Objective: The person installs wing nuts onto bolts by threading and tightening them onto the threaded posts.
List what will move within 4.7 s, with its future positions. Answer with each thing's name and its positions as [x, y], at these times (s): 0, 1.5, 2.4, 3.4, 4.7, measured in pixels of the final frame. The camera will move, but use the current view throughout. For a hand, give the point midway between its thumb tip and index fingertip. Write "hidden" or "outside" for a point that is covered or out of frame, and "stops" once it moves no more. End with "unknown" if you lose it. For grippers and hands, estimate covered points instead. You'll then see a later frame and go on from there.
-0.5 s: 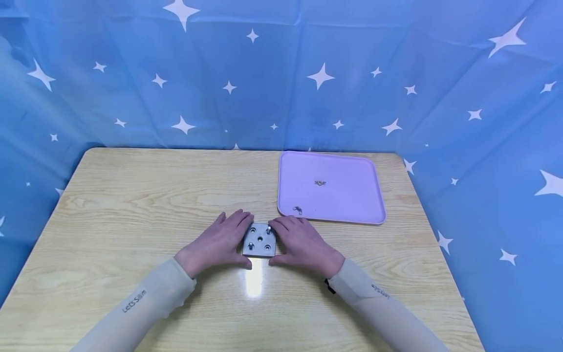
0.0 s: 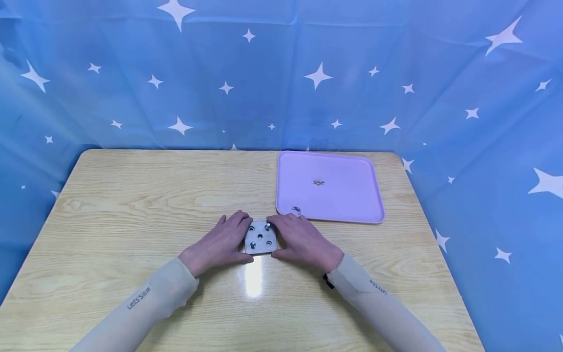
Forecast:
silver wing nut: [296, 209] [296, 210] [289, 214] [268, 222] [268, 221]
right hand: [276, 238] [302, 211] [296, 215] [272, 222] [274, 223]

